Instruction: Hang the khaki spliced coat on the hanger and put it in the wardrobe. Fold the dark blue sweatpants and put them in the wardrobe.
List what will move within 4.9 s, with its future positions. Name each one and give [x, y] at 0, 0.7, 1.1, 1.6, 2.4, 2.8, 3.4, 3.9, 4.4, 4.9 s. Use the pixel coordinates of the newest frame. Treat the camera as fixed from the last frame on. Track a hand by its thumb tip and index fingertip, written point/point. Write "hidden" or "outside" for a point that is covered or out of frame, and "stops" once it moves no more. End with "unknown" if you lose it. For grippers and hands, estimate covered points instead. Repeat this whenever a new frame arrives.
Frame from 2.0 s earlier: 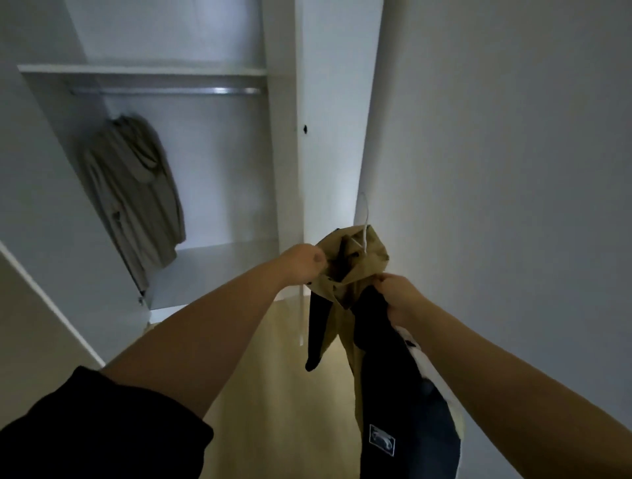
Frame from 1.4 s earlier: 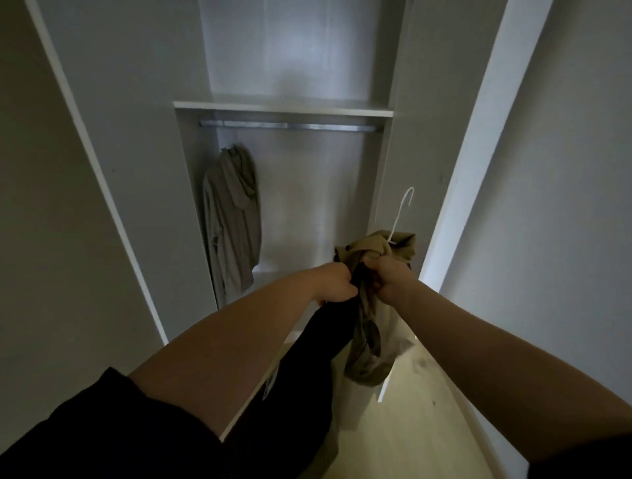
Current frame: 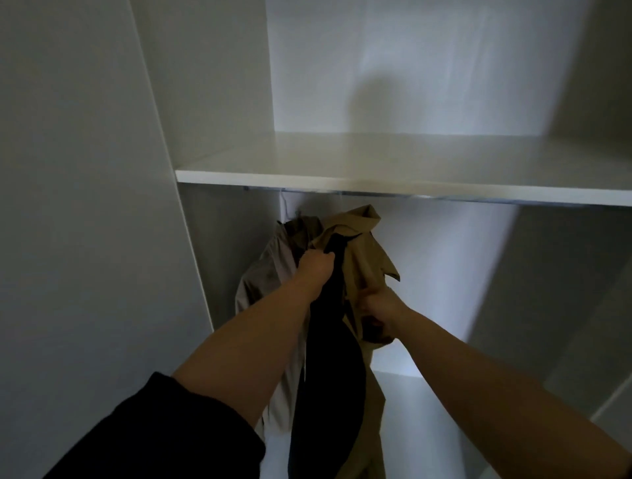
khaki and black coat on a white hanger: [341, 336] [328, 325] [354, 352] stops
left hand: [327, 259]/[319, 256] [327, 270]/[320, 264] [386, 316]/[384, 275] outside unknown
right hand: [360, 300]/[360, 301] [361, 292]/[360, 294] [425, 330]/[431, 297] outside unknown

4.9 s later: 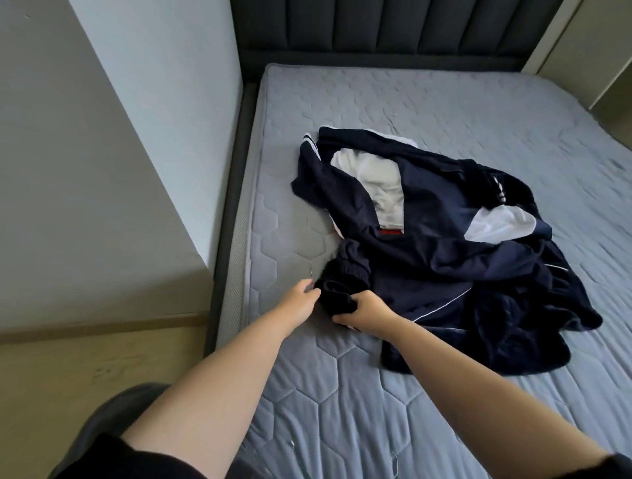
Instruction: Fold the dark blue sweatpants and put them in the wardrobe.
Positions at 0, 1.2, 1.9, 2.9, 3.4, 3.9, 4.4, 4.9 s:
dark blue sweatpants with white stripes: [405, 286] [355, 296] [118, 263] hidden hidden hidden hidden hidden
left hand: [318, 289]/[312, 278] [267, 279]/[288, 271] outside unknown
right hand: [336, 320]/[347, 320] [323, 267]/[310, 228] outside unknown

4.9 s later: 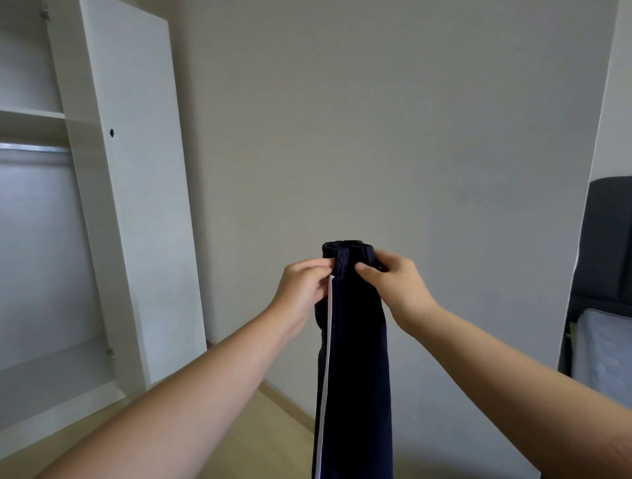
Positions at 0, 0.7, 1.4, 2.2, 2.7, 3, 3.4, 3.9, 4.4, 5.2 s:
dark blue sweatpants with white stripes: [354, 370] [358, 392] [370, 402] [367, 385] [350, 395] [357, 404] [357, 338] [343, 301] [334, 332] [522, 420]
left hand: [328, 271]/[342, 263] [330, 262]/[339, 266] [325, 310]/[341, 308] [348, 292]/[347, 282] [365, 283]/[365, 276] [347, 281]/[351, 292] [334, 308]/[396, 322] [326, 311]/[334, 304] [315, 348]/[308, 341] [502, 434]/[500, 415]
right hand: [356, 265]/[348, 260] [376, 304]/[367, 279] [386, 306]/[377, 287] [415, 285]/[389, 271] [376, 299]/[374, 305] [384, 264]/[386, 265] [377, 233]/[381, 233] [458, 256]/[455, 250] [418, 298]/[420, 303] outside

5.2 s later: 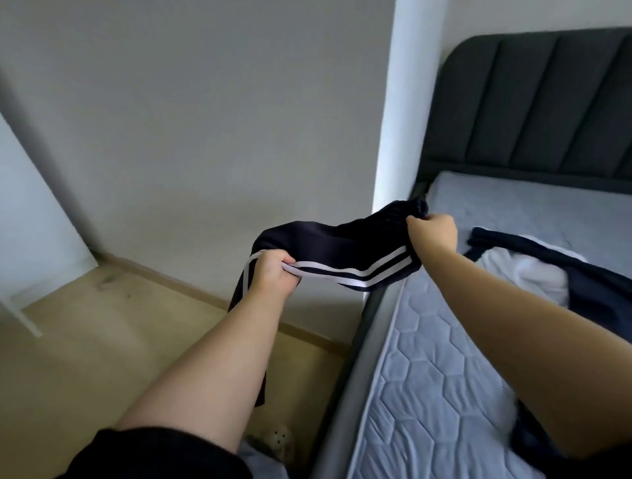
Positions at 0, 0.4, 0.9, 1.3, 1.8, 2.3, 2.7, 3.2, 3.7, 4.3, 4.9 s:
dark blue sweatpants with white stripes: [311, 252] [429, 349] [415, 346] [405, 339] [425, 351] [426, 350] [425, 353] [401, 346] [413, 358] [431, 383] [423, 379]
left hand: [291, 264]/[299, 252] [461, 397]/[469, 398] [368, 347]/[380, 341] [354, 333]/[347, 332] [374, 364]/[371, 360] [382, 360]/[385, 360] [394, 383]/[397, 390] [378, 338]/[371, 346] [404, 365]/[398, 359] [431, 362]/[420, 363] [401, 345]/[390, 327]
right hand: [413, 223]/[418, 233] [545, 326]/[562, 314] [449, 384]/[477, 376] [448, 384]/[477, 374] [515, 384]/[558, 404] [536, 389]/[541, 399] [552, 343]/[564, 348] [432, 363]/[439, 352] [461, 355]/[463, 359] [503, 367]/[509, 350] [503, 368]/[512, 391]

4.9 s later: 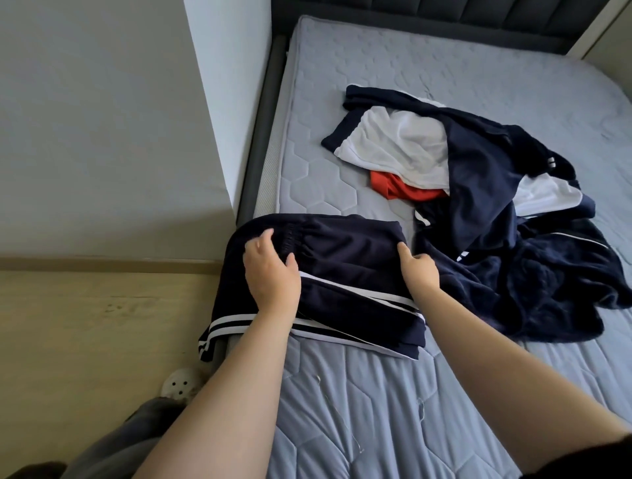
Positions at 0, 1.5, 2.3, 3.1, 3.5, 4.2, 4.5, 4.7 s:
dark blue sweatpants with white stripes: [321, 281] [324, 279] [323, 279] [360, 275] [315, 275] [314, 300] [315, 303] [314, 305]
left hand: [289, 253]/[271, 234] [353, 316]/[353, 290] [318, 289]/[316, 261] [401, 287]/[397, 273] [284, 254]/[299, 273] [256, 284]/[252, 261] [305, 237]/[320, 212] [290, 239]/[311, 232]
right hand: [399, 242]/[405, 261] [408, 337]/[411, 323] [407, 287]/[395, 296] [446, 207]/[467, 210] [363, 249]/[363, 261] [395, 307]/[390, 309] [385, 253]/[372, 244] [371, 250]/[356, 249]

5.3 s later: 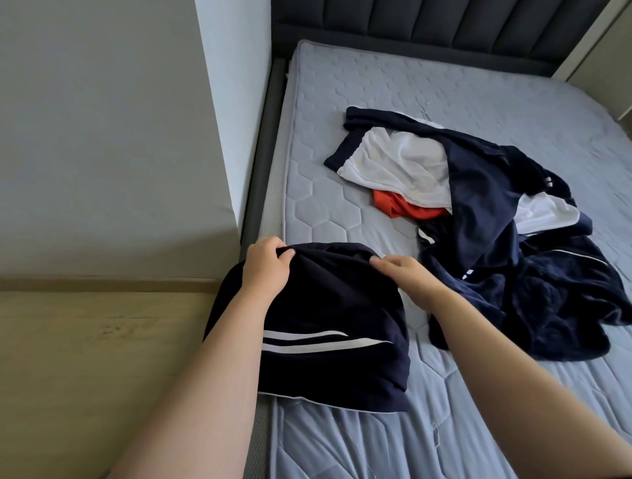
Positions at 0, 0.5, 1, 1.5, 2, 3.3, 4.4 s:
left hand: [288, 245]/[286, 251] [289, 252]/[286, 256] [310, 263]/[306, 236] [290, 227]/[294, 232] [311, 253]/[317, 247] [359, 308]/[362, 315] [275, 372]/[260, 353]
right hand: [367, 262]/[374, 276] [377, 256]/[381, 265] [362, 241]/[367, 252] [367, 237]/[359, 248] [387, 249]/[382, 250] [414, 350]/[402, 344] [417, 390]/[403, 379]

